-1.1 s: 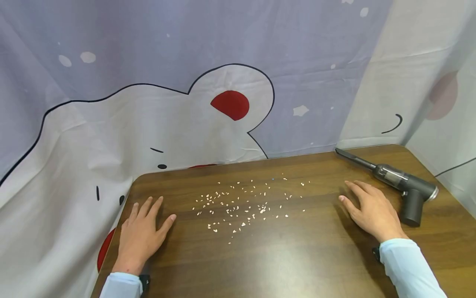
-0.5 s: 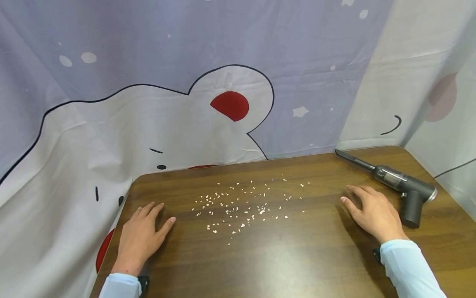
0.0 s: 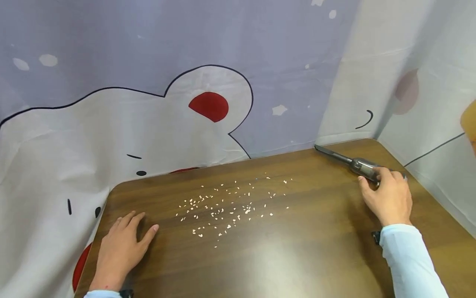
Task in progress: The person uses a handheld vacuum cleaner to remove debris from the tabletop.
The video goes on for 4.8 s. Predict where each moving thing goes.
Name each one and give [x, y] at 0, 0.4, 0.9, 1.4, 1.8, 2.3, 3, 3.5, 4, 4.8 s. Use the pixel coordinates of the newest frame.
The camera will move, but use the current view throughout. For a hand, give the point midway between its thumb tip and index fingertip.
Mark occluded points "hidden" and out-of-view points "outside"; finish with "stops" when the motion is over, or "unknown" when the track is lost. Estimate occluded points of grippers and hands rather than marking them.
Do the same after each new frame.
dark gray handheld vacuum cleaner: [370, 169] [379, 172] [377, 174] [377, 174] [379, 174] [381, 175] [389, 170] [385, 168] [371, 168] [315, 190]
left hand: [150, 218] [151, 218] [151, 219] [150, 220] [151, 220] [151, 221] [152, 222] [151, 220] [154, 219] [190, 220]
right hand: [362, 172] [390, 181] [385, 186] [386, 189] [387, 189] [383, 191] [384, 181] [377, 179] [360, 183] [324, 201]

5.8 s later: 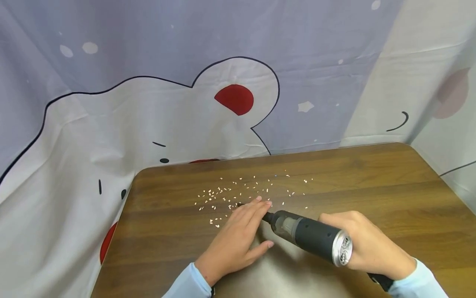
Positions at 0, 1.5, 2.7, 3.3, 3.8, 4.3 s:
dark gray handheld vacuum cleaner: [301, 231] [296, 258] [290, 251] [282, 245] [275, 239] [271, 235]
left hand: [267, 221] [271, 251] [266, 242] [258, 237] [251, 233] [248, 230]
right hand: [320, 243] [314, 260] [308, 255] [299, 249] [292, 243] [286, 240]

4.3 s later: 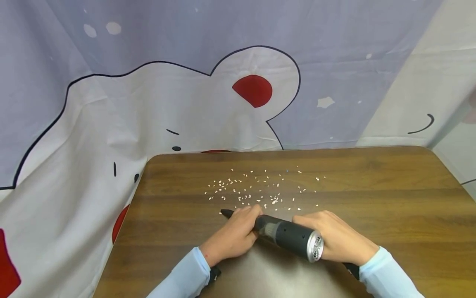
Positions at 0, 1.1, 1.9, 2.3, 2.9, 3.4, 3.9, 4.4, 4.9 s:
dark gray handheld vacuum cleaner: [280, 232] [275, 227] [267, 223] [262, 222] [255, 218] [255, 215] [256, 213] stops
left hand: [257, 224] [254, 219] [249, 216] [244, 215] [238, 210] [239, 207] [241, 204] stops
right hand: [296, 238] [290, 234] [280, 231] [275, 229] [268, 223] [267, 221] [268, 219] [265, 215] [269, 218]

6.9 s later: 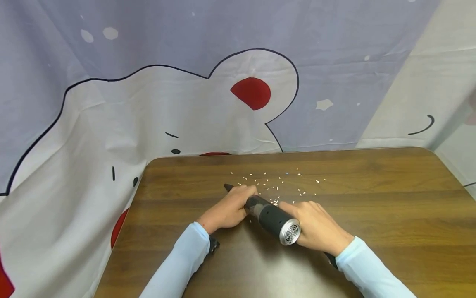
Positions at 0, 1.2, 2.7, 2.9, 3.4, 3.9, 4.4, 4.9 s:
dark gray handheld vacuum cleaner: [267, 214] [267, 206] [275, 216] [277, 216] [280, 212] [283, 214] [282, 217] [282, 222]
left hand: [252, 205] [254, 196] [260, 203] [263, 203] [266, 200] [268, 200] [267, 203] [265, 209]
right hand: [280, 222] [281, 214] [289, 225] [291, 225] [294, 223] [296, 222] [297, 226] [297, 232]

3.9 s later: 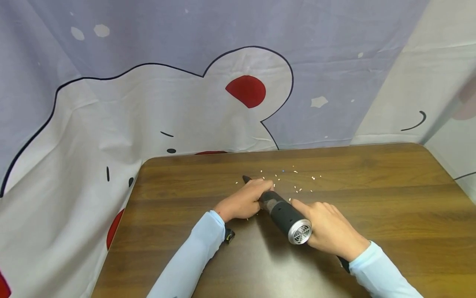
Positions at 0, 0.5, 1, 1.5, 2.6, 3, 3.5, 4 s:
dark gray handheld vacuum cleaner: [280, 211] [279, 214] [279, 219] [280, 225] [280, 233] [281, 237] [279, 237] [281, 240]
left hand: [264, 198] [264, 201] [261, 207] [264, 212] [263, 219] [265, 222] stops
right hand: [292, 219] [294, 222] [294, 229] [295, 233] [298, 242] [300, 247] [297, 246] [300, 249]

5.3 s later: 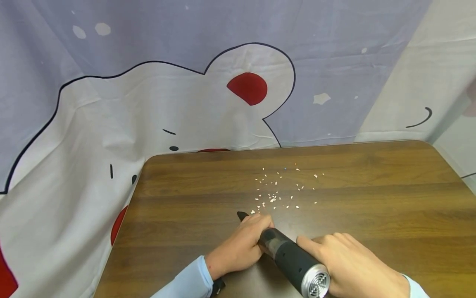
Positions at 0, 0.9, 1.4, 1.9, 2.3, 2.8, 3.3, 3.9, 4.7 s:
dark gray handheld vacuum cleaner: [286, 253] [297, 260] [298, 257] [300, 252] [298, 245] [296, 237] [294, 229] [292, 221] [296, 214]
left hand: [268, 236] [278, 240] [282, 237] [283, 234] [283, 229] [281, 221] [278, 214] [276, 208] [281, 201]
right hand: [306, 264] [315, 273] [316, 272] [318, 269] [321, 261] [318, 249] [312, 240] [311, 233] [313, 224]

